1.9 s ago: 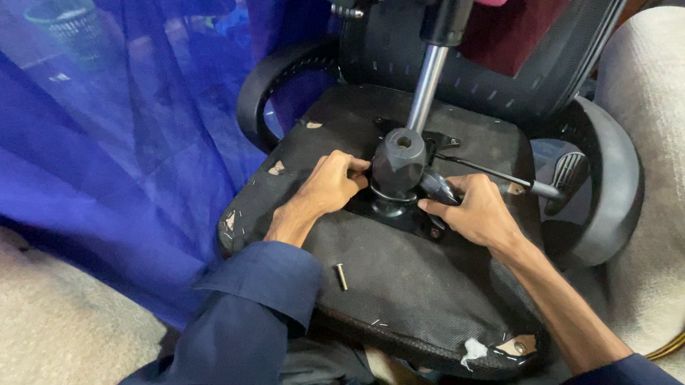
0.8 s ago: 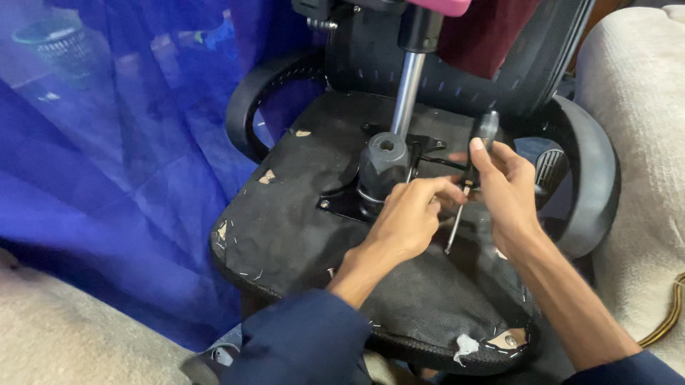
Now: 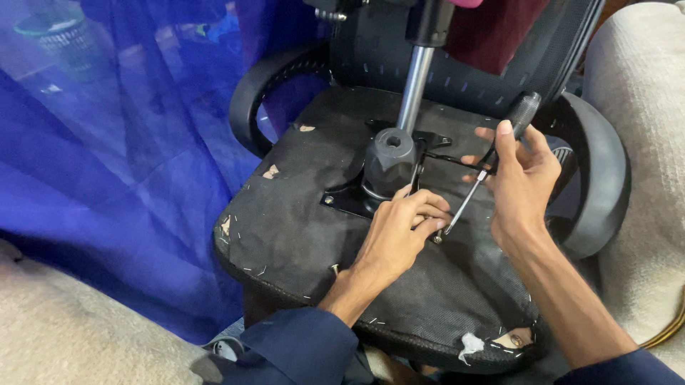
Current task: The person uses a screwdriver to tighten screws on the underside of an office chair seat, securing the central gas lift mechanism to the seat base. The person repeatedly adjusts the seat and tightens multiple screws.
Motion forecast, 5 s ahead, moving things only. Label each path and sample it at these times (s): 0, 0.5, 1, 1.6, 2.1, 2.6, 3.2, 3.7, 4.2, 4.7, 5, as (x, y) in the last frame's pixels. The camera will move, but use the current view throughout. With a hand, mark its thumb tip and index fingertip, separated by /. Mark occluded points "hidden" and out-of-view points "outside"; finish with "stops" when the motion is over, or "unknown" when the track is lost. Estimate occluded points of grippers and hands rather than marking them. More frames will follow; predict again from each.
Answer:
black-handled screwdriver: (493, 157) (496, 151) (494, 146) (480, 150) (468, 156) (461, 149) (464, 149) (464, 149) (470, 153) (477, 161) (471, 156)
left hand: (441, 217)/(445, 208) (438, 225)/(449, 213) (439, 227)/(447, 209) (433, 234)/(425, 216) (434, 235)/(431, 219) (442, 210)/(440, 195) (453, 205)/(441, 198) (451, 199)/(455, 197) (448, 205)/(455, 199) (455, 208)/(451, 204) (452, 205)/(455, 200)
right hand: (506, 124)/(498, 125) (511, 115)/(503, 115) (509, 112)/(511, 101) (487, 123)/(497, 99) (469, 135)/(483, 106) (446, 147)/(451, 120) (447, 166)/(459, 133) (460, 161)/(455, 132) (461, 160)/(451, 140) (451, 176)/(454, 152) (470, 165)/(463, 125)

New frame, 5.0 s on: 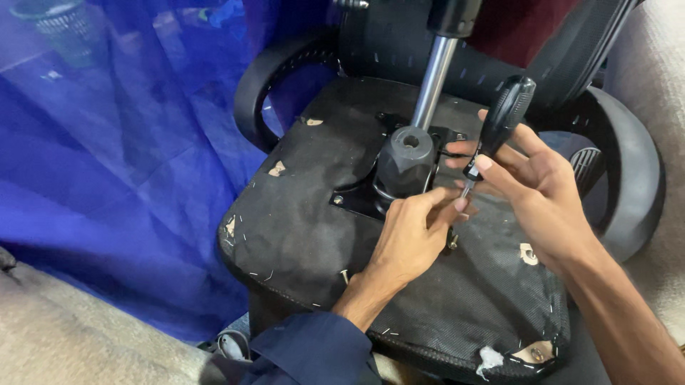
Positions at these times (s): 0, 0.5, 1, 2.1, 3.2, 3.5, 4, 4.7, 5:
black-handled screwdriver: (485, 152) (481, 149) (480, 152) (477, 148) (473, 149) stops
left hand: (464, 203)/(466, 197) (462, 198)/(465, 191) (465, 204)/(462, 198) (462, 203)/(455, 197) (458, 202)/(458, 195) (460, 200)/(454, 189) (465, 200)/(454, 184) (460, 198)/(452, 189) (454, 193)/(457, 187)
right hand: (484, 161)/(477, 118) (480, 154)/(466, 125) (465, 170)/(463, 140) (469, 159)/(465, 137) (489, 154)/(461, 136) (470, 166)/(460, 141) (475, 159)/(460, 143) (471, 161)/(457, 142) (489, 148)/(455, 144)

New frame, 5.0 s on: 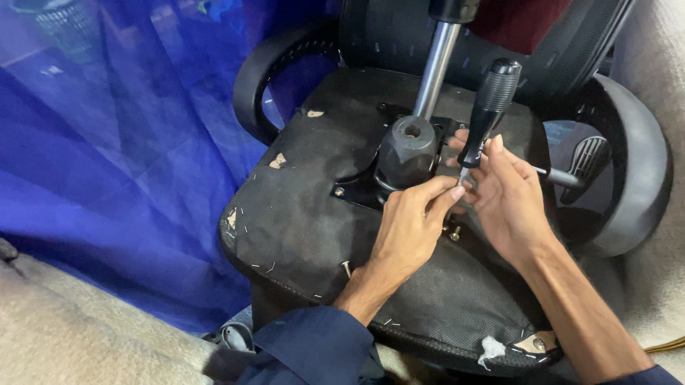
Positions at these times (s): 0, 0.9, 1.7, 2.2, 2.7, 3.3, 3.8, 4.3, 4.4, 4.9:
right hand: (498, 142)/(462, 139) (483, 148)/(462, 134) (467, 160)/(462, 134) (484, 148)/(463, 138) (491, 141)/(458, 132) (494, 144)/(454, 143) (477, 151)/(462, 139) (467, 159)/(461, 144) (480, 150)/(460, 139) (465, 161)/(458, 143)

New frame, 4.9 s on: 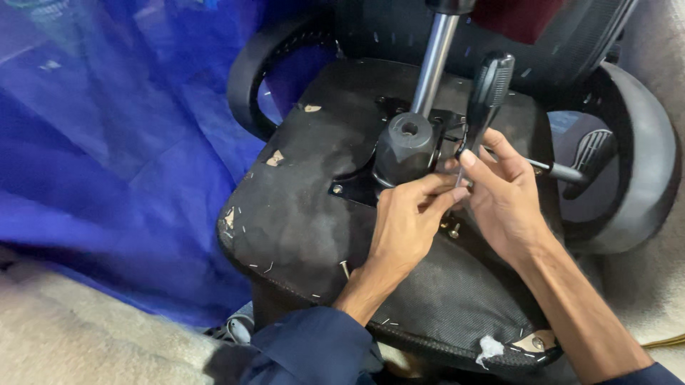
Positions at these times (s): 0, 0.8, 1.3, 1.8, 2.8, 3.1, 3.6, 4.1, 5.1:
black-handled screwdriver: (474, 135) (467, 140) (480, 141) (486, 139) (491, 132) (492, 133) (496, 132) (500, 135) (511, 140)
black chair tilt mechanism with gas lift: (407, 153) (407, 153) (407, 153) (418, 155) (416, 151) (417, 154) (421, 154) (419, 150) (413, 158)
brass-colored screw: (444, 226) (451, 229) (458, 224) stops
left hand: (461, 191)/(461, 177) (461, 191)/(465, 179) (438, 168)/(393, 94) (432, 166)/(405, 115) (445, 141)/(421, 117) (445, 141)/(411, 119) (460, 157)/(421, 118) (430, 191)/(398, 139) (426, 195)/(386, 163)
right hand: (469, 153)/(462, 134) (481, 139)/(455, 128) (470, 146)/(467, 128) (504, 131)/(475, 120) (506, 127)/(482, 116) (505, 130)/(482, 117) (504, 128)/(487, 115) (490, 131)/(481, 124) (510, 141)/(489, 125)

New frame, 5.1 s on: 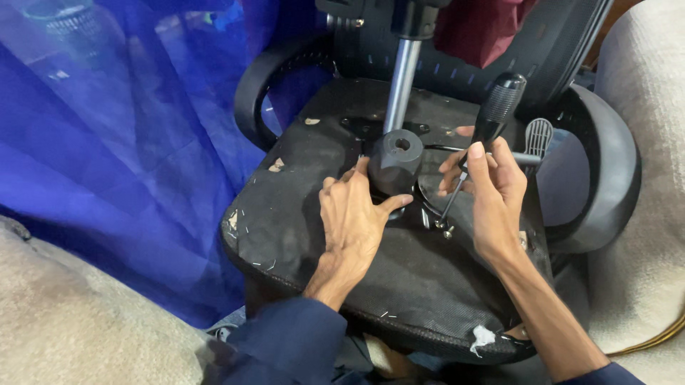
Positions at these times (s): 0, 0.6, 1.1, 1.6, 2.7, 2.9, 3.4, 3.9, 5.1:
black-handled screwdriver: (478, 147) (475, 147) (471, 152) (492, 154) (474, 145) (471, 149) (465, 146) stops
left hand: (407, 199)/(370, 169) (407, 204)/(361, 168) (443, 206)/(432, 200) (454, 201)/(455, 191) (450, 195)/(455, 189) (461, 198)/(449, 189) (448, 193)/(454, 191) (451, 193)/(456, 187) (451, 194)/(451, 184)
right hand: (477, 147)/(460, 134) (485, 151)/(461, 130) (443, 162)/(466, 140) (459, 150)/(462, 138) (473, 147)/(460, 124) (451, 157)/(456, 139) (472, 147)/(457, 124) (459, 148)/(452, 136) (451, 164)/(464, 135)

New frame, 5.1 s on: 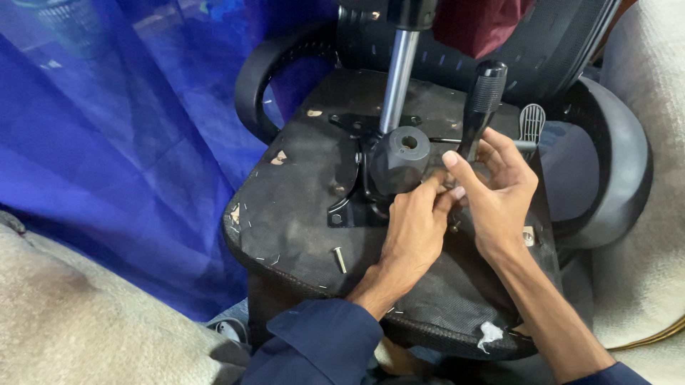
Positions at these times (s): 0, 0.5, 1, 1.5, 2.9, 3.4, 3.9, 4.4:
black-handled screwdriver: (469, 143) (473, 144) (471, 140) (475, 139) (453, 142) (476, 138) stops
left hand: (454, 188)/(455, 178) (461, 188)/(453, 179) (461, 188)/(454, 187) (452, 189)/(457, 181) (453, 198)/(445, 195) (432, 180)/(405, 105) (432, 150)/(412, 129) (434, 147)/(405, 127)
right hand: (455, 158)/(468, 129) (465, 153)/(472, 133) (482, 146)/(466, 134) (488, 142)/(458, 134) (448, 150)/(449, 124) (466, 140)/(453, 132) (469, 149)/(455, 130) (474, 149)/(461, 132)

